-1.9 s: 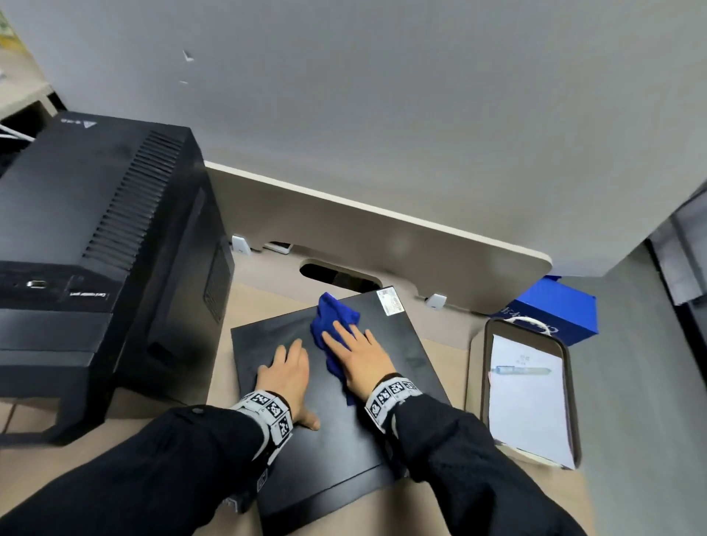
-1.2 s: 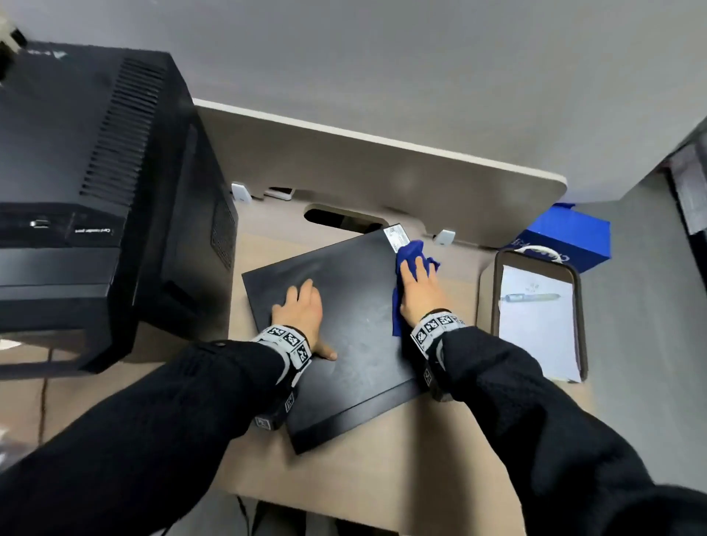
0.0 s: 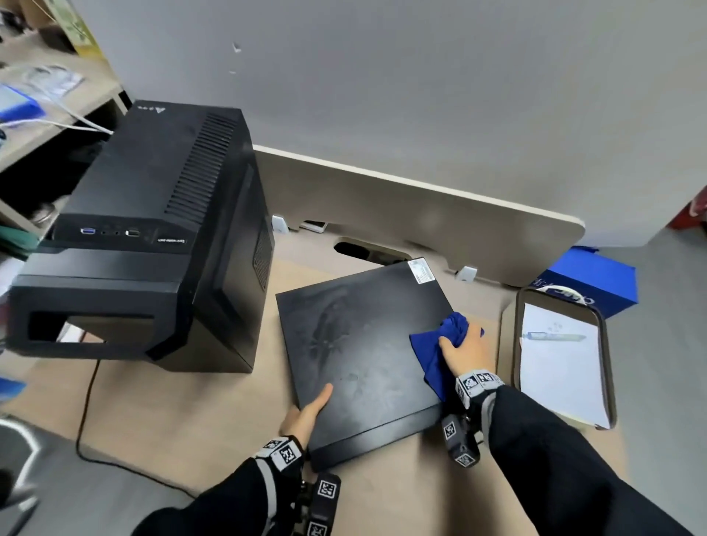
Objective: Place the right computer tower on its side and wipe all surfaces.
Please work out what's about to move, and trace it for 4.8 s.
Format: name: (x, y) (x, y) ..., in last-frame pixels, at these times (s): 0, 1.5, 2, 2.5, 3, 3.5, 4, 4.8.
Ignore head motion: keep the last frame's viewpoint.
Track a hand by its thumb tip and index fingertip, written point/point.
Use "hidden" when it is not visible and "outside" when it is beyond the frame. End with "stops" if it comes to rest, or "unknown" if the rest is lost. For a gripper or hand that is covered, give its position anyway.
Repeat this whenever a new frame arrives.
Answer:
slim black computer tower: (365, 356) (387, 266) (383, 258) (384, 249) (380, 246) (369, 250) (362, 257) (405, 240)
blue cloth: (437, 347) (490, 206) (472, 185) (487, 172) (476, 164) (393, 171) (364, 180) (311, 200)
left hand: (324, 387)/(307, 404) (312, 212)/(295, 207) (296, 212)/(293, 216) (292, 190)/(289, 196) (291, 190)/(292, 195) (276, 206)/(292, 212) (286, 203)/(292, 205) (282, 202)/(293, 202)
right hand: (446, 341)/(465, 331) (501, 214)/(505, 196) (486, 183)/(492, 176) (488, 203)/(480, 177) (481, 188)/(467, 176) (392, 201)/(376, 190) (361, 206)/(342, 198) (326, 235)/(299, 231)

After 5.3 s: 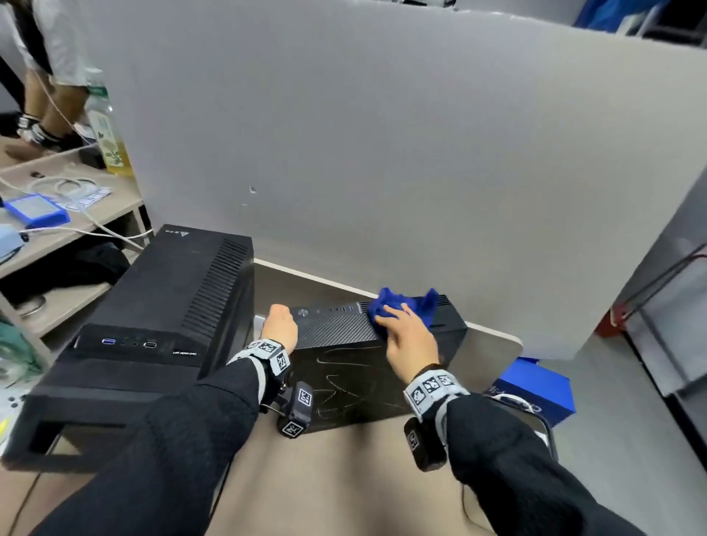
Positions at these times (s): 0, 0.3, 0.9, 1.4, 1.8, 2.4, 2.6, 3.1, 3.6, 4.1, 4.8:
slim black computer tower: (356, 362) (362, 366) (364, 364) (337, 364) (371, 365) (380, 384) (363, 396) (361, 391) (363, 386) (366, 388) (371, 390)
blue cloth: (400, 304) (406, 308) (452, 306) (322, 300) (435, 301) (473, 368) (442, 365) (435, 342) (416, 358) (407, 377) (422, 362)
left hand: (287, 320)/(292, 315) (280, 317)/(280, 317) (282, 316)/(280, 317) (278, 314)/(282, 317) (359, 325)/(333, 297) (373, 382)/(344, 331) (371, 385)/(330, 336) (399, 344)/(376, 309) (398, 342)/(408, 313) (397, 342)/(405, 313) (398, 339)/(412, 313)
right hand: (391, 335)/(375, 321) (409, 335)/(393, 325) (453, 322)/(448, 309) (313, 318)/(293, 312) (432, 319)/(417, 305) (492, 354)/(497, 335) (455, 353)/(465, 336) (439, 337)/(447, 322) (420, 338)/(424, 324) (413, 360)/(417, 349) (421, 362)/(424, 354)

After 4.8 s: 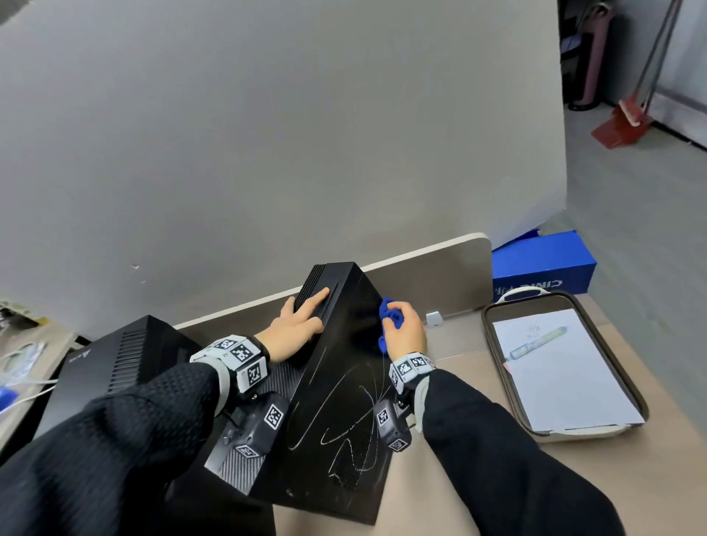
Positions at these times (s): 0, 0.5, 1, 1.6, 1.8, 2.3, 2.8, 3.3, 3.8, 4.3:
slim black computer tower: (323, 396) (316, 398) (327, 387) (324, 401) (329, 400) (319, 414) (321, 403) (318, 399) stops
blue cloth: (389, 320) (332, 367) (298, 457) (317, 513) (260, 501) (280, 503) (316, 432) (298, 463) (289, 444) (341, 408)
left hand: (320, 329)/(331, 288) (317, 337)/(319, 303) (300, 362)/(304, 325) (298, 372)/(298, 339) (299, 374)/(298, 341) (301, 414)/(288, 362) (283, 440)/(274, 361) (264, 440)/(261, 352) (280, 412)/(246, 351) (282, 403)/(255, 366)
right hand: (389, 321)/(387, 311) (327, 379)/(323, 365) (298, 477)/(282, 466) (325, 529)/(305, 518) (277, 528)/(252, 516) outside/(276, 526) (317, 460)/(311, 439) (299, 481)/(289, 455) (289, 462)/(279, 442) (336, 424)/(330, 407)

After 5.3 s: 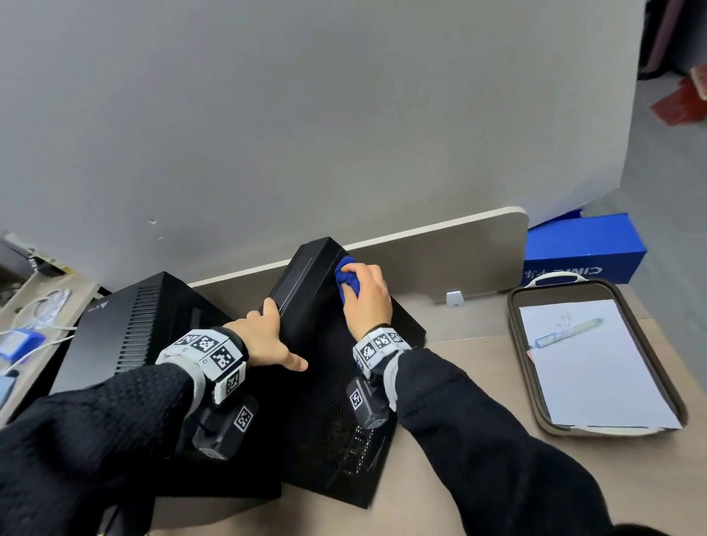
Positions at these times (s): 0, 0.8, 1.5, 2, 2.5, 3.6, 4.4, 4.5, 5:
blue cloth: (346, 276) (388, 346) (359, 404) (337, 436) (311, 456) (354, 456) (374, 490) (371, 494) (384, 498)
left hand: (308, 365)/(270, 307) (312, 363)/(269, 311) (312, 360)/(268, 310) (304, 379)/(273, 302) (304, 381)/(270, 304) (323, 393)/(291, 312) (320, 387)/(284, 310) stops
right hand: (345, 289)/(341, 272) (382, 352)/(389, 324) (356, 407)/(362, 379) (323, 463)/(320, 440) (303, 465)/(304, 444) (340, 471)/(339, 460) (363, 462)/(371, 466) (357, 446)/(368, 460) (377, 452)/(387, 451)

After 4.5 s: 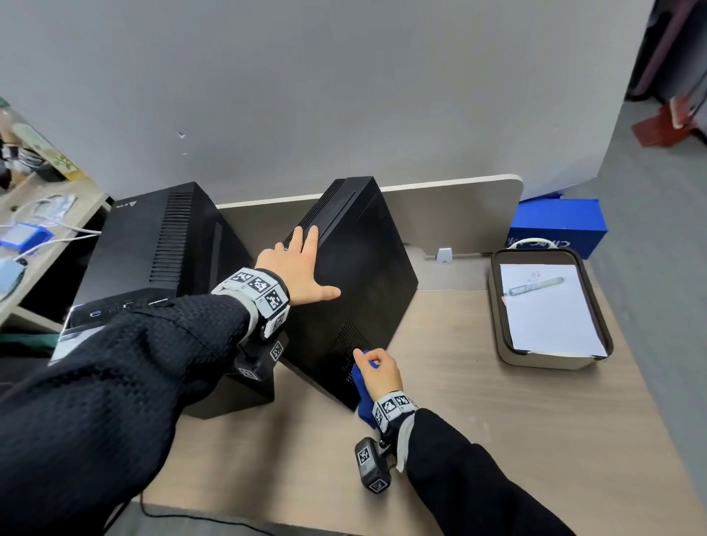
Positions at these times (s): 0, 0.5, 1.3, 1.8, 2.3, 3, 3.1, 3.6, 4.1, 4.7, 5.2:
slim black computer tower: (348, 287) (346, 288) (344, 283) (345, 282) (347, 288) (347, 295) (345, 295) (377, 329) (402, 353) (412, 348) (413, 345)
blue cloth: (363, 389) (371, 396) (359, 362) (357, 360) (366, 381) (418, 354) (428, 352) (498, 298) (497, 343) (470, 315) (462, 321)
left hand: (340, 290)/(314, 225) (339, 287)/(312, 225) (342, 286)/(312, 224) (344, 286)/(313, 224) (342, 283)/(315, 229) (375, 248)/(341, 191) (375, 248)/(349, 195) (370, 318)/(427, 240) (463, 336)/(453, 243) (453, 338)/(444, 259) (457, 342)/(449, 259)
right hand: (356, 352)/(363, 365) (369, 362)/(377, 362) (357, 347)/(361, 350) (356, 349)/(359, 352) (365, 349)/(369, 350) (417, 331)/(419, 330) (428, 322)/(431, 321) (506, 271)/(509, 270) (509, 310)/(513, 307) (476, 293)/(475, 289) (463, 287)/(467, 287)

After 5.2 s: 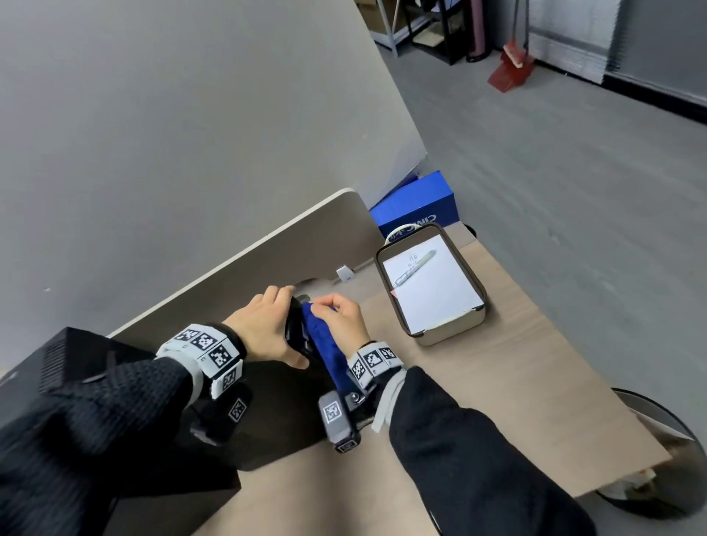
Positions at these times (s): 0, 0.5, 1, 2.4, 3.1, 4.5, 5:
slim black computer tower: (278, 389) (284, 389) (281, 389) (263, 391) (256, 392) (273, 394) (279, 391)
blue cloth: (325, 343) (350, 376) (372, 379) (314, 352) (282, 337) (352, 398) (370, 400)
left hand: (310, 369)/(293, 294) (310, 367)/(302, 300) (310, 368)/(298, 293) (301, 366)/(280, 270) (295, 366)/(272, 271) (313, 372)/(325, 302) (313, 370)/(331, 308)
right hand: (315, 312)/(314, 312) (348, 356)/(347, 354) (370, 360)/(372, 357) (310, 340)/(304, 336) (289, 341)/(275, 345) (350, 370)/(345, 365) (370, 370)/(366, 365)

